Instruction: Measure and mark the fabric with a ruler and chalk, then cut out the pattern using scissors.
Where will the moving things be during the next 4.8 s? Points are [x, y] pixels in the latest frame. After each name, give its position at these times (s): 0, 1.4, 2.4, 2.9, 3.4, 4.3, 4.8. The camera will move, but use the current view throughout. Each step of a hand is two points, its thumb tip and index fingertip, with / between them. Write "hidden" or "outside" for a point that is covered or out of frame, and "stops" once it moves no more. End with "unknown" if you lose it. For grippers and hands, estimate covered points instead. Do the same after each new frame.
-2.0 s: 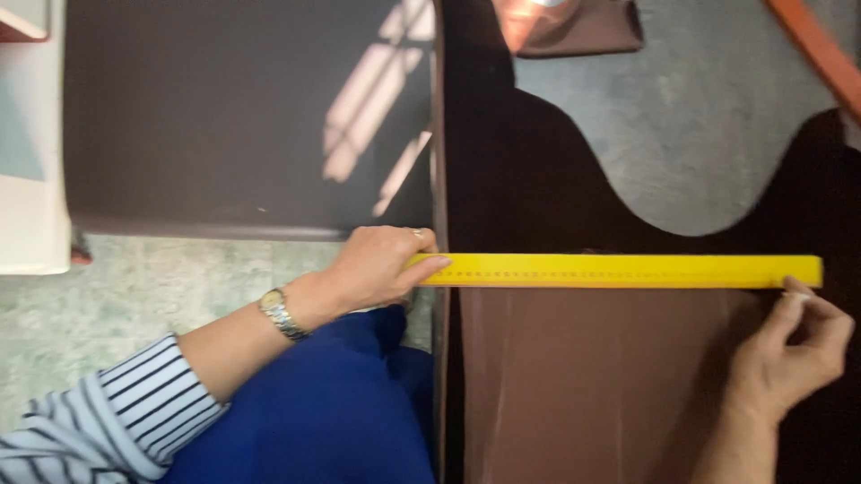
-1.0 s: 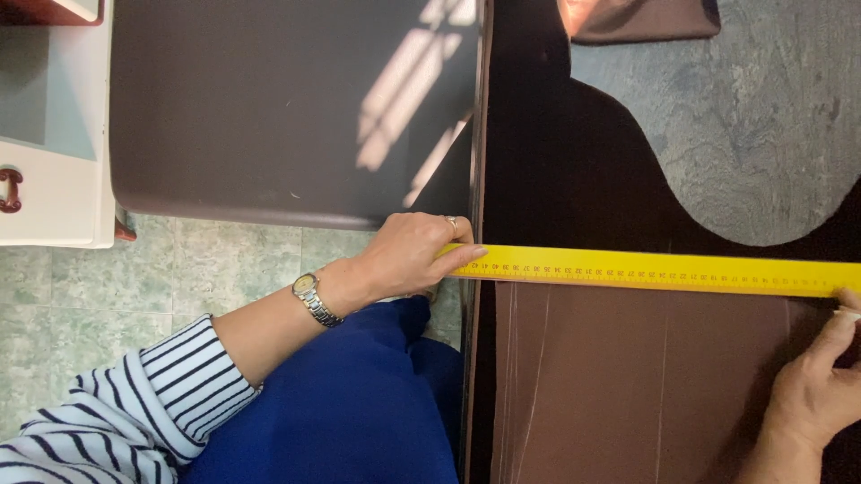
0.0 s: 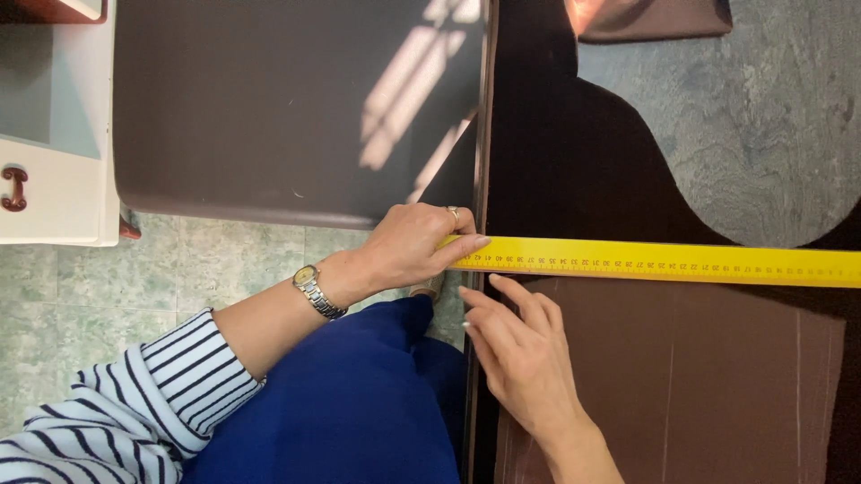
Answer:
white tailor's chalk: [467, 325] [488, 318] [688, 293] [750, 307] [754, 300] [775, 297] [774, 299]
right hand: [471, 325]/[472, 327] [490, 318]/[488, 319] [692, 291]/[695, 287] [756, 305]/[754, 307] [761, 302]/[763, 299] [781, 299]/[780, 294] [782, 298]/[777, 290]

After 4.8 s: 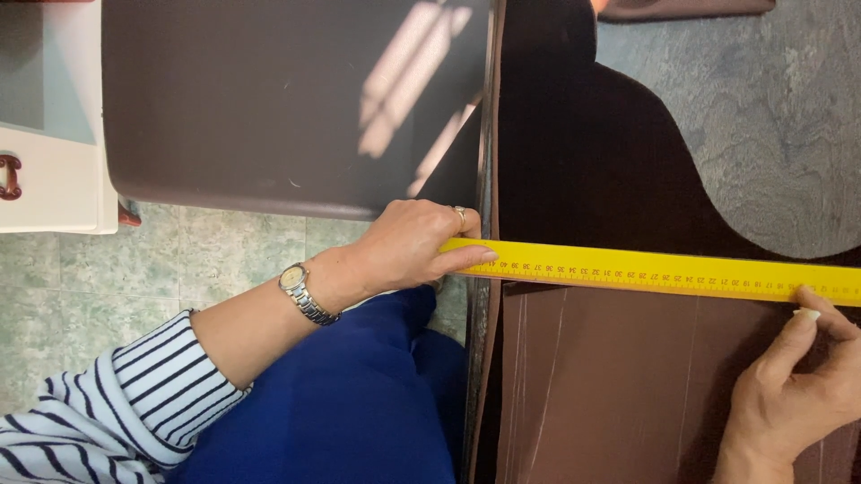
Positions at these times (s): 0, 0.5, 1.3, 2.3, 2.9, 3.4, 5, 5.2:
yellow straight ruler: [675, 273] [678, 274] [675, 281] [652, 281] [708, 288] outside [688, 280] [671, 275]
white tailor's chalk: [807, 313] [802, 311] [801, 317] outside outside outside hidden outside
left hand: [489, 254]/[462, 247] [488, 252]/[454, 233] [811, 281]/[846, 286] [766, 282]/[857, 293] [827, 275]/outside [831, 277]/outside [489, 197]/[454, 197] [476, 236]/[444, 252]
right hand: [817, 314]/[811, 303] [812, 314]/[806, 305] [796, 319]/[801, 314] outside outside outside unknown

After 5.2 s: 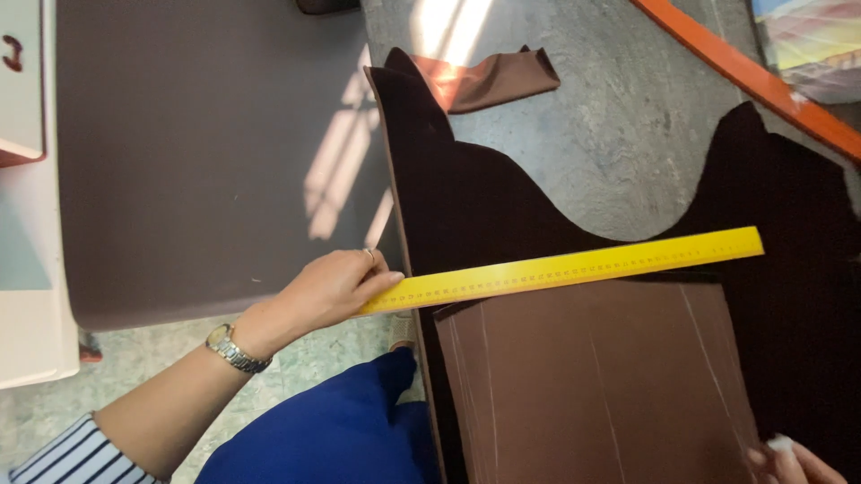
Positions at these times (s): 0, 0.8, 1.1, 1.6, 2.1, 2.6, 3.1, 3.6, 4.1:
yellow straight ruler: [552, 270] [598, 258] [713, 311] [775, 376] [828, 370] outside outside outside outside
white tailor's chalk: [779, 444] outside outside outside outside outside outside outside outside
left hand: [401, 276]/[382, 296] [470, 392]/[479, 369] outside/[746, 477] outside outside outside outside outside outside
right hand: [779, 442]/[763, 435] outside outside outside outside outside outside outside outside

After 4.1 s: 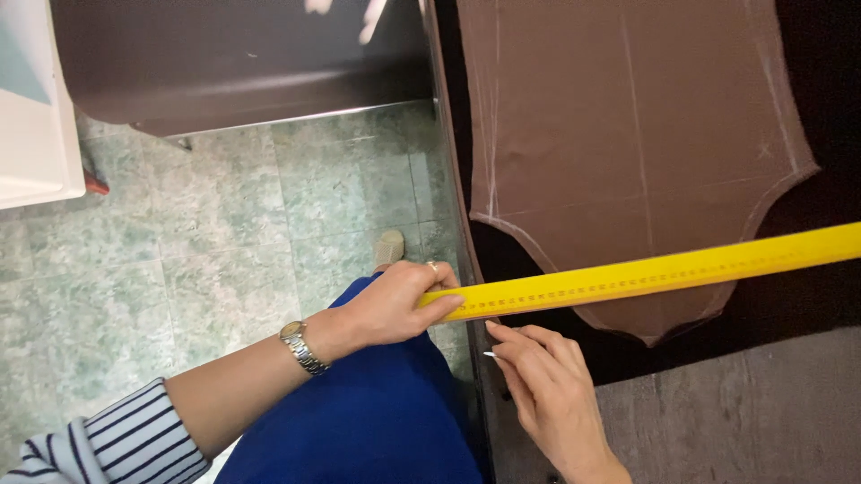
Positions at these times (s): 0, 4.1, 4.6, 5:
yellow straight ruler: [646, 276] [624, 282] stops

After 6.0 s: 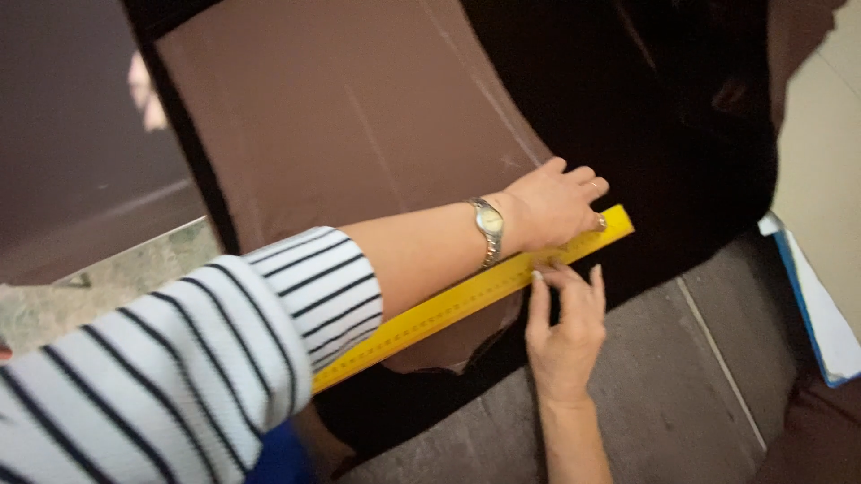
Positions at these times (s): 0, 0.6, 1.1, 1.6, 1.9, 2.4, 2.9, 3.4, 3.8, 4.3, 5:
yellow straight ruler: [464, 298] [451, 308] [467, 297] [463, 300] [448, 317] [468, 298] [394, 56] outside outside [515, 60] [527, 89]
white tailor's chalk: [535, 274] [654, 226] [628, 210] [648, 257] [653, 334] [616, 389] [579, 334] [491, 183] [518, 171] [634, 278] [631, 286]
left hand: [573, 234]/[595, 229] [557, 256]/[612, 224] [555, 254]/[614, 223] [554, 254]/[612, 223] [505, 275]/[528, 245] [448, 324]/[457, 278] outside outside outside outside outside
right hand: [541, 282]/[541, 282] [651, 227]/[658, 228] [638, 215]/[631, 207] [659, 260]/[654, 254] [659, 344]/[658, 323] [618, 398]/[619, 391] [575, 344]/[575, 333] [485, 192]/[492, 183] [508, 179]/[518, 173] [633, 278]/[637, 289] [629, 283]/[627, 296]

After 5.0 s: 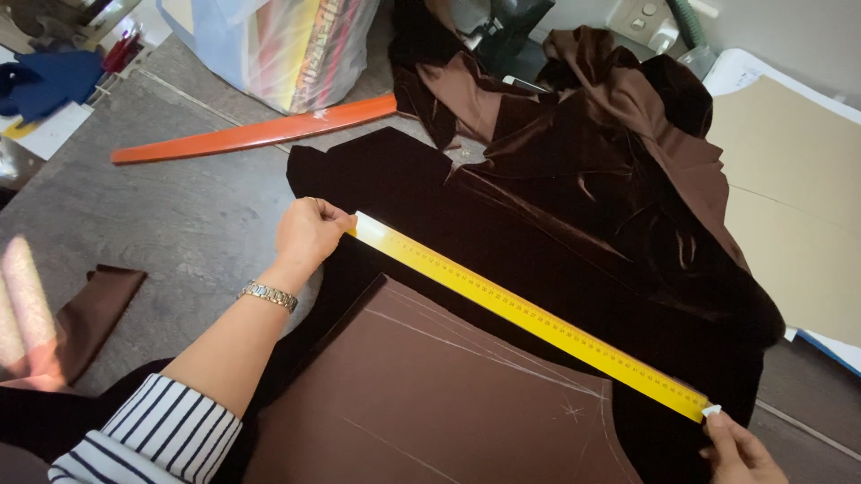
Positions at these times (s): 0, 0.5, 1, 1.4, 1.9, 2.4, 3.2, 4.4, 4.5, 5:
yellow straight ruler: [522, 313] [519, 311] [516, 310] [503, 305] [502, 303] [520, 310] [486, 296] [490, 293] [485, 291] [503, 300]
white tailor's chalk: [712, 410] [712, 412] [714, 416] [715, 418] [711, 417] [717, 422] [373, 210] [542, 303] [574, 322] [611, 377]
left hand: [350, 221]/[346, 232] [355, 218]/[350, 230] [354, 221]/[345, 226] [351, 219]/[340, 226] [349, 218]/[338, 226] [360, 238]/[362, 244] [421, 307]/[418, 260] [422, 314]/[433, 260] [423, 312]/[432, 254] [416, 310]/[429, 254]
right hand: [711, 413]/[714, 418] [714, 414]/[713, 416] [718, 414]/[719, 419] [716, 421]/[713, 420] [710, 420]/[710, 418] [723, 417]/[719, 427] [381, 213]/[375, 208] [552, 310]/[547, 308] [575, 328]/[571, 321] [617, 387]/[618, 381]

